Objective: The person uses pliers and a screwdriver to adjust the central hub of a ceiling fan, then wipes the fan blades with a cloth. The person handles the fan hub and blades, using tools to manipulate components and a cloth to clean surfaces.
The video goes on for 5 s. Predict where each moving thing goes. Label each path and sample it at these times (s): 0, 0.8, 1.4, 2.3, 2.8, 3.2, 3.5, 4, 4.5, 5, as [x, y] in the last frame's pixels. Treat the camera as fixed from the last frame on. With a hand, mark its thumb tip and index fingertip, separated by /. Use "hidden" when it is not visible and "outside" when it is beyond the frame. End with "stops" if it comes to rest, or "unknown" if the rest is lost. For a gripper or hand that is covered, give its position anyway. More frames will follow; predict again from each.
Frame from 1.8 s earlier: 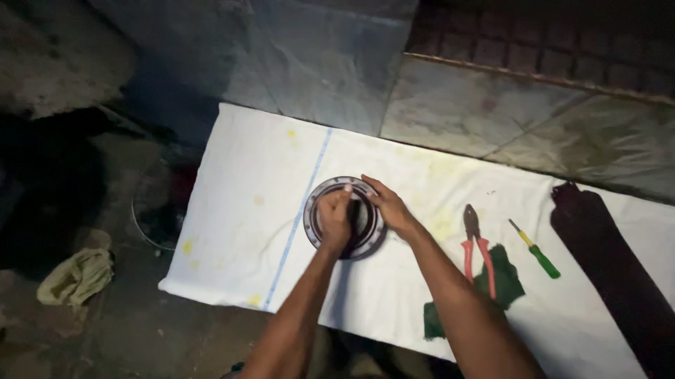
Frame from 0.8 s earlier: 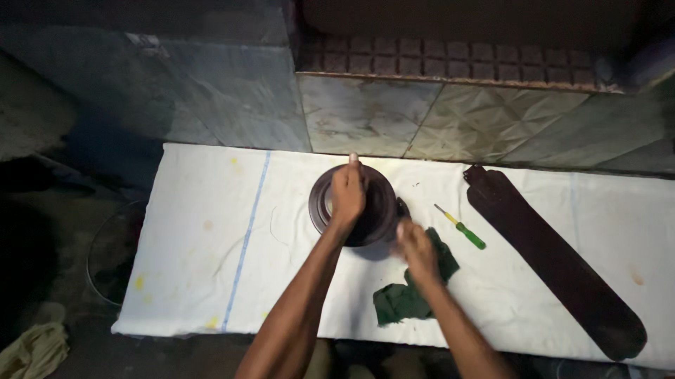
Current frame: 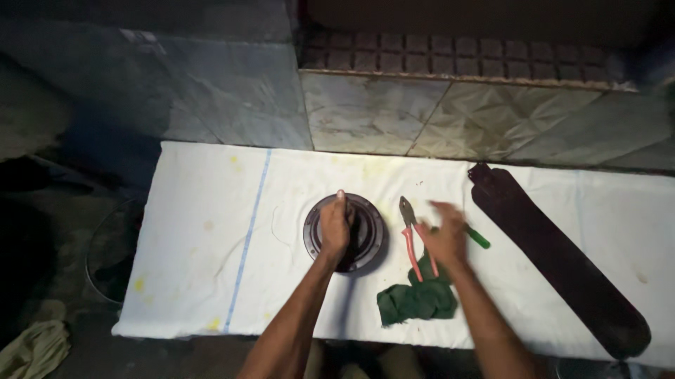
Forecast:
round maroon fan motor hub: [344, 233] [351, 224] [344, 224] [340, 226] [341, 224] [342, 224] [348, 225] [347, 226] [357, 191] [354, 194]
green and yellow screwdriver: [470, 232] [396, 231] [380, 228] [380, 232] [368, 223] [366, 222] [364, 226] [365, 231] [377, 201] [376, 198]
left hand: [338, 193]/[344, 217] [340, 218]/[344, 207] [340, 220]/[342, 211] [341, 224]/[342, 212] [343, 226]/[338, 205] [330, 216]/[326, 204] [328, 207]/[314, 202] [364, 189]/[360, 185] [318, 260]/[318, 265] [305, 248]/[299, 249]
right hand: [421, 220]/[431, 204] [403, 239]/[404, 226] [386, 236]/[385, 224] [386, 241]/[386, 227] [372, 230]/[371, 217] [360, 226]/[363, 218] [359, 226]/[364, 228] [362, 231]/[367, 240] [376, 201]/[375, 217] [376, 197]/[376, 215]

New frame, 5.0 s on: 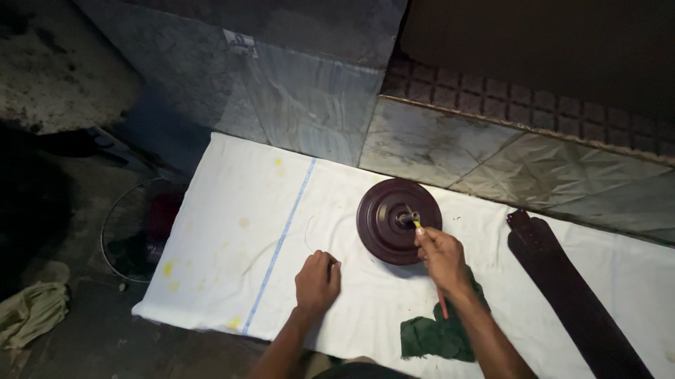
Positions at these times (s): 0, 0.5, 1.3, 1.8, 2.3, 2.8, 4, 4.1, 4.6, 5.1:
round maroon fan motor hub: [399, 221] [413, 226] [409, 237] [413, 250] [417, 245] [421, 224] [424, 208] [426, 204] [431, 202] [406, 236]
green and yellow screwdriver: [420, 230] [434, 232] [432, 246] [437, 261] [435, 248] [443, 229] [466, 253] [469, 251] [477, 258] [476, 288]
left hand: [337, 265]/[332, 265] [340, 263]/[334, 263] [398, 195]/[401, 202] [414, 207]/[417, 212] [384, 214]/[383, 221] [347, 238]/[353, 253] [351, 248]/[358, 260] [349, 250]/[356, 262] [376, 227]/[414, 241] [421, 256]/[438, 243]
right hand: [421, 229]/[416, 247] [434, 233]/[432, 249] [432, 247]/[432, 262] [436, 261]/[436, 276] [436, 249]/[433, 268] [446, 230]/[440, 248] [496, 250]/[459, 262] [502, 249]/[463, 262] [500, 255]/[470, 276] [500, 301]/[474, 314]

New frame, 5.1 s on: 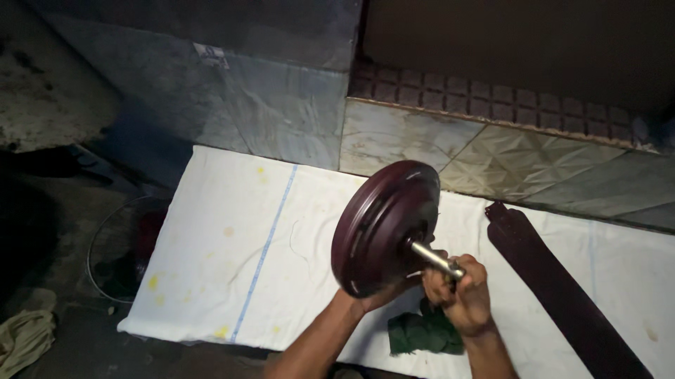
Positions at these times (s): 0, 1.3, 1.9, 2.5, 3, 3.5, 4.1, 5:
round maroon fan motor hub: [386, 228] [391, 234] [384, 240] [380, 235] [377, 234] [371, 236] [329, 218] [328, 210]
green and yellow screwdriver: [451, 273] [409, 237] [397, 240] [394, 236] [410, 249] [424, 236] [378, 226] [369, 261]
red-handled pliers: [432, 287] [432, 287] [432, 287] [432, 287] [432, 287] [432, 287] [432, 287] [441, 259]
dark green cloth: [426, 330] [426, 330] [426, 330] [426, 330] [426, 330] [426, 330] [426, 330] [440, 324]
left hand: [402, 248]/[418, 235] [340, 231]/[347, 234] [346, 237]/[350, 239] [350, 246]/[348, 243] [350, 245]/[346, 241] [344, 246]/[337, 233] [300, 222]/[296, 206] [430, 345]/[424, 306]
right hand: [471, 282]/[452, 298] [409, 235]/[414, 264] [398, 236]/[399, 259] [393, 231]/[396, 257] [397, 245]/[405, 255] [404, 244]/[410, 240] [361, 228]/[367, 227] [427, 282]/[446, 267]

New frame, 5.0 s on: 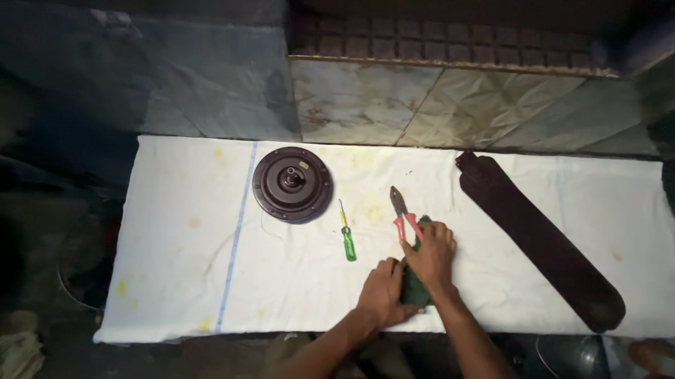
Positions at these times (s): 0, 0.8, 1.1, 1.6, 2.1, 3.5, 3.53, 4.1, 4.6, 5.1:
green and yellow screwdriver: [346, 231] [346, 231] [346, 231] [346, 231] [346, 231] [346, 231] [346, 231] [338, 234] [344, 251] [385, 243]
red-handled pliers: [404, 218] [403, 213] [341, 227] [281, 244] [292, 241] stops
dark green cloth: [416, 282] [419, 265] [295, 260] [234, 241] stops
dark maroon fan blade: [541, 241] [541, 241] [541, 241] [541, 241] [541, 241] [563, 244] [565, 243] [499, 258] [460, 258] [436, 255]
left hand: [411, 303]/[401, 267] [389, 276]/[386, 229] [249, 264]/[250, 253] [230, 258]/[194, 243] [362, 263]/[348, 232] [427, 245]/[421, 236] [420, 244]/[413, 234] [342, 244]/[333, 238] [346, 266]/[337, 257] [382, 278]/[374, 260]
right hand: [402, 242]/[419, 224] [394, 201]/[400, 208] [345, 214]/[340, 218] [280, 252]/[287, 233] [388, 246]/[398, 225] [516, 250]/[531, 203] [517, 250]/[531, 203] [468, 280]/[457, 228] [428, 276]/[422, 235] [376, 249]/[379, 239]

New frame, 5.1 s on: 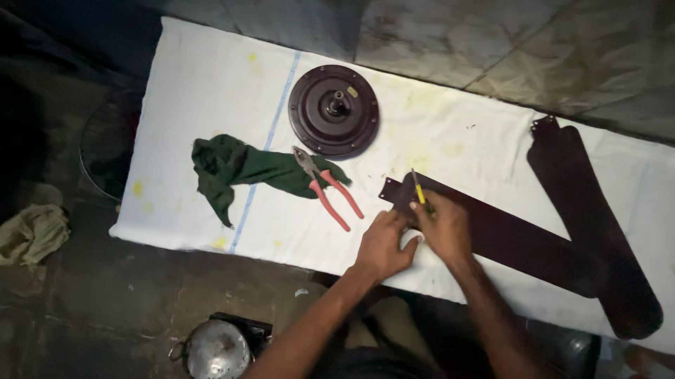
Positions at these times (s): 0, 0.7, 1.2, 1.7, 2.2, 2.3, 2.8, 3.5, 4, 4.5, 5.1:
green and yellow screwdriver: [424, 201] [411, 180] [408, 178] [408, 171] [404, 172] [405, 171] [403, 168] [400, 169] [407, 170] [407, 187] [398, 188]
left hand: [413, 239]/[408, 218] [395, 197]/[385, 187] [398, 196]/[387, 188] [400, 195]/[388, 187] [396, 192]/[385, 185] [396, 193]/[386, 186] stops
right hand: [412, 206]/[417, 194] [418, 184]/[409, 177] [403, 181]/[414, 177] [420, 154]/[411, 162] [395, 159]/[414, 171] [399, 171]/[416, 174] [403, 170]/[403, 163] [399, 180]/[397, 160] [404, 177]/[417, 172] [405, 190]/[415, 183] [393, 203]/[410, 175]

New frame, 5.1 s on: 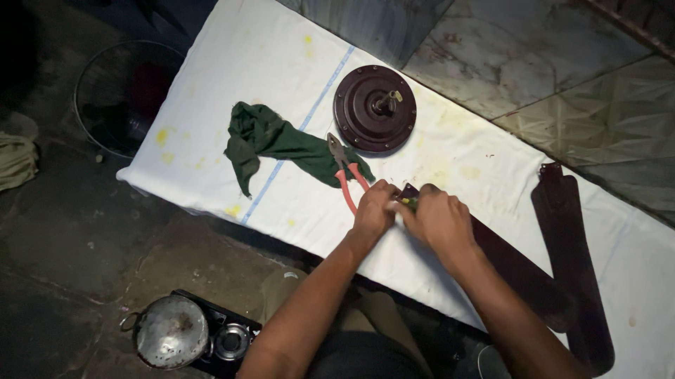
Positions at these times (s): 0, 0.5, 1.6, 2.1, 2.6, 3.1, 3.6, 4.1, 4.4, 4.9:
green and yellow screwdriver: [410, 202] [404, 210] [473, 233] [464, 190] [473, 194] stops
dark green cloth: [281, 141] [281, 141] [281, 141] [299, 155] [332, 116] [474, 239] [477, 235] [494, 257] [455, 216] [461, 222]
left hand: [396, 206]/[397, 196] [394, 210]/[397, 195] [351, 171]/[348, 155] [278, 151]/[272, 136] [315, 130]/[317, 118] [412, 219]/[403, 176] [415, 225]/[411, 182] stops
right hand: [402, 215]/[422, 192] [396, 215]/[403, 200] [455, 242]/[478, 227] [438, 190]/[449, 175] [364, 202]/[390, 163] [464, 239]/[483, 229] [458, 236]/[474, 227] [480, 259]/[489, 250] [440, 218]/[446, 214] [450, 223]/[454, 215]

